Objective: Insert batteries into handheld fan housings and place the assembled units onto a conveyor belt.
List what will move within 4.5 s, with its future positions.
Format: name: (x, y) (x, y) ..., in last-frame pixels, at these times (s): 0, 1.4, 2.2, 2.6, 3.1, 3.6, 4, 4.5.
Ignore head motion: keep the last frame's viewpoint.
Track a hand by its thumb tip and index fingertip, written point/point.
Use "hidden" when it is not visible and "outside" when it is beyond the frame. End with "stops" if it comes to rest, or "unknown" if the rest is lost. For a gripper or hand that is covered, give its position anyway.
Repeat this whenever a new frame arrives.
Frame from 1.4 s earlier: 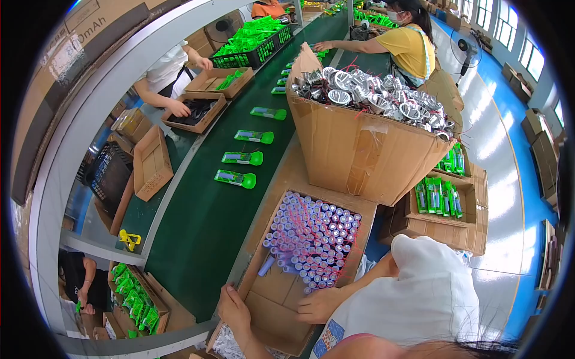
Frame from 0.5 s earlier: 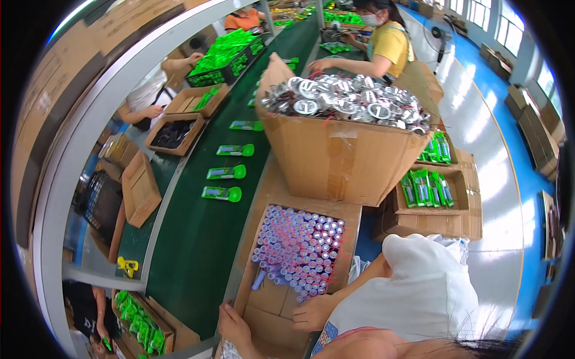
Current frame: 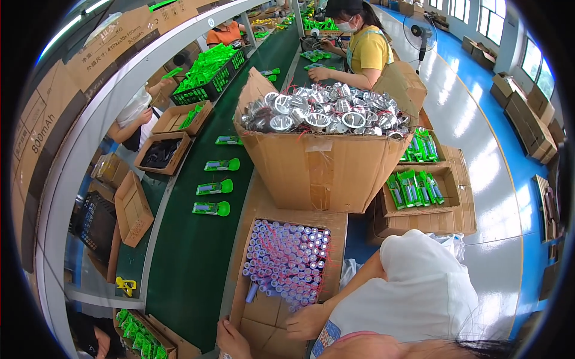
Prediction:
left hand: (225, 320)/(225, 318) (226, 323)/(226, 320) outside outside outside outside outside outside
right hand: (297, 337)/(294, 333) (300, 338)/(294, 335) (311, 329)/(305, 331) (304, 324)/(302, 327) (308, 313)/(303, 316) (304, 314)/(298, 317) (305, 323)/(299, 326) (306, 327)/(300, 328)

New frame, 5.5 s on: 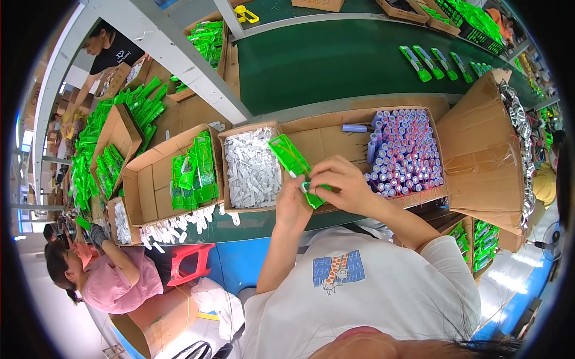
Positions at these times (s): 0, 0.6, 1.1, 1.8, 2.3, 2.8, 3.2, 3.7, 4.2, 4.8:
green fan housing: (296, 169) (305, 172) (312, 183) (294, 198) (275, 222) (262, 212) (264, 207) (281, 207) (368, 65) (382, 62)
purple battery: (354, 128) (354, 128) (319, 143) (291, 192) (270, 215) (254, 202) (259, 199) (277, 199) (368, 55) (380, 57)
small white plastic piece: hidden hidden hidden hidden (249, 173) (248, 172) (254, 178) (263, 173) hidden hidden
left hand: (297, 178)/(299, 161) (308, 186)/(306, 168) (319, 189)/(317, 174) (303, 205)/(299, 188) (282, 224)/(286, 209) (265, 206)/(271, 192) (272, 202)/(274, 194) (287, 209)/(283, 187) (209, 143)/(200, 130) (322, 186)/(306, 154)
right hand: (318, 187)/(315, 180) (322, 189)/(327, 186) (335, 157)/(323, 148) (284, 152)/(281, 158) (254, 174)/(262, 173) (255, 171)/(253, 166) (259, 181)/(252, 171) (268, 168)/(265, 165) (353, 36)/(358, 40) (317, 183)/(315, 174)

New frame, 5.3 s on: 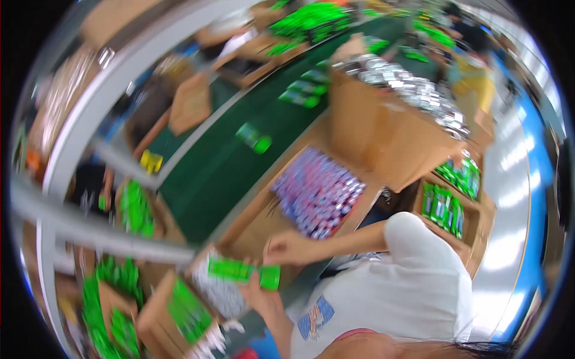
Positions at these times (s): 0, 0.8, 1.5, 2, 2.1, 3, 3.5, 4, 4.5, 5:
green fan housing: (243, 272) (255, 268) (262, 285) (267, 284) (267, 279) (228, 319) (246, 306) (250, 289) (227, 171) (227, 171)
green fan housing: hidden hidden hidden hidden hidden hidden hidden hidden (171, 310) (233, 286)
purple battery: hidden hidden (302, 251) (272, 235) (253, 222) (228, 310) (247, 294) (254, 276) (240, 222) (229, 162)
left hand: (255, 270)/(236, 259) (273, 273)/(260, 258) (278, 284)/(263, 269) (282, 280)/(271, 269) (281, 277)/(270, 265) (245, 313)/(232, 304) (261, 300)/(245, 288) (255, 287)/(243, 271) (190, 303)/(176, 304) (253, 287)/(228, 280)
right hand: (269, 259)/(268, 258) (270, 265)/(273, 262) (307, 249)/(297, 249) (278, 242)/(270, 236) (261, 241)/(253, 232) (237, 277)/(236, 278) (222, 279)/(220, 277) (229, 259)/(225, 256) (215, 156)/(206, 155) (240, 286)/(240, 283)

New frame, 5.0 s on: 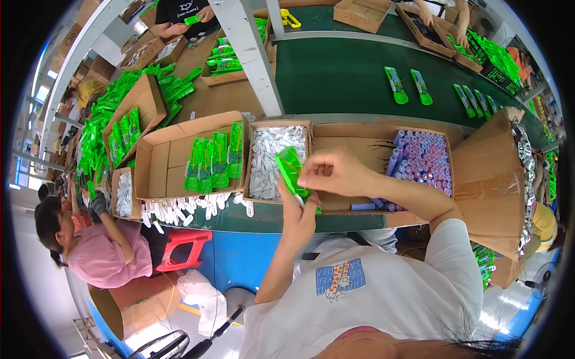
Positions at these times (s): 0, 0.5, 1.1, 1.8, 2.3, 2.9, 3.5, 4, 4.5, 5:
green fan housing: (296, 177) (307, 188) (323, 194) (246, 198) (266, 204) (287, 203) (302, 197) (379, 86) stops
green fan housing: hidden hidden hidden hidden hidden hidden hidden (216, 148) (287, 171) (308, 188)
purple battery: (395, 81) (395, 81) (395, 81) (395, 81) (395, 81) (395, 81) (395, 81) (380, 80) (404, 89) (404, 89)
purple battery: hidden (371, 193) (321, 178) (235, 191) (260, 196) (283, 190) (300, 187) (380, 81) stops
left hand: (310, 194)/(295, 167) (313, 197)/(308, 179) (330, 199)/(324, 176) (263, 202)/(249, 185) (281, 206)/(270, 190) (295, 198)/(292, 187) (308, 204)/(304, 177) (223, 159)/(218, 145) (303, 184)/(291, 161) (314, 195)/(307, 176)
right hand: (306, 183)/(306, 180) (362, 185)/(370, 177) (336, 191)/(328, 177) (283, 173)/(277, 171) (291, 169)/(285, 165) (279, 160)/(284, 158) (298, 155)/(296, 153) (379, 61)/(377, 56) (305, 171)/(303, 174) (368, 202)/(366, 193)

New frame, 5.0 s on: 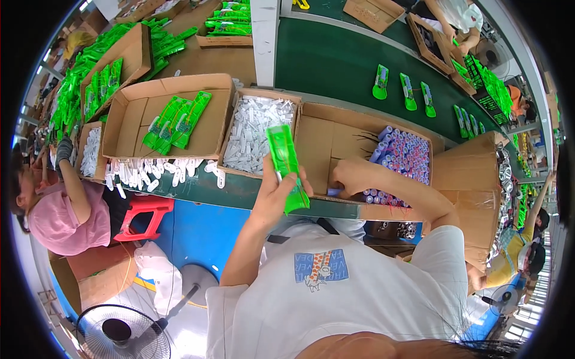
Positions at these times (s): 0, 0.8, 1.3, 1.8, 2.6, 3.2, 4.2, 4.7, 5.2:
green fan housing: (287, 168) (304, 172) (306, 167) (244, 182) (253, 175) (283, 176) (381, 85) stops
green fan housing: hidden hidden hidden hidden hidden hidden (261, 146) (281, 160) (304, 166)
purple battery: (336, 191) (332, 116) (305, 163) (233, 171) (245, 163) (282, 165) (379, 80) stops
small white plastic piece: hidden hidden hidden hidden (270, 168) (263, 145) hidden hidden hidden
left hand: (293, 176)/(288, 155) (313, 182)/(304, 151) (311, 182)/(292, 148) (246, 178)/(236, 164) (261, 166)/(248, 161) (289, 175)/(281, 157) (273, 159)/(262, 131) (293, 170)/(287, 150) (306, 179)/(304, 160)
right hand: (343, 192)/(342, 183) (322, 134)/(325, 117) (301, 168)/(313, 164) (275, 156)/(270, 153) (272, 161)/(283, 171) (275, 142)/(270, 135) (291, 154)/(287, 155) (318, 162)/(318, 158) (312, 190)/(319, 188)

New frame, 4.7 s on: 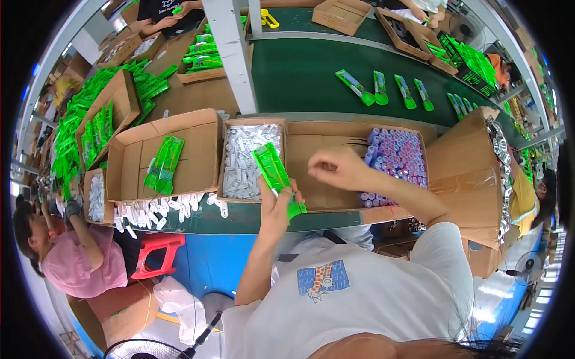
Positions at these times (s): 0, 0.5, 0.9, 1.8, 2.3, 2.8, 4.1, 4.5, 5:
green fan housing: (278, 180) (299, 182) (309, 192) (288, 196) (260, 200) (261, 203) (339, 85) stops
green fan housing: hidden hidden hidden hidden hidden hidden (256, 174) (265, 182) (268, 188)
purple battery: hidden hidden (361, 163) (283, 182) (253, 191) (254, 192) (337, 80) stops
left hand: (290, 187)/(281, 170) (304, 194)/(299, 176) (319, 199)/(315, 184) (289, 204)/(281, 183) (264, 207)/(256, 191) (258, 201)/(259, 192) (262, 185)/(253, 156) (286, 203)/(265, 174) (285, 207)/(265, 175)
right hand: (312, 177)/(311, 172) (311, 203)/(316, 201) (364, 165)/(363, 152) (297, 206)/(281, 193) (274, 161)/(271, 157) (251, 167)/(250, 162) (281, 169)/(276, 164) (283, 198)/(279, 189) (281, 203)/(278, 198)

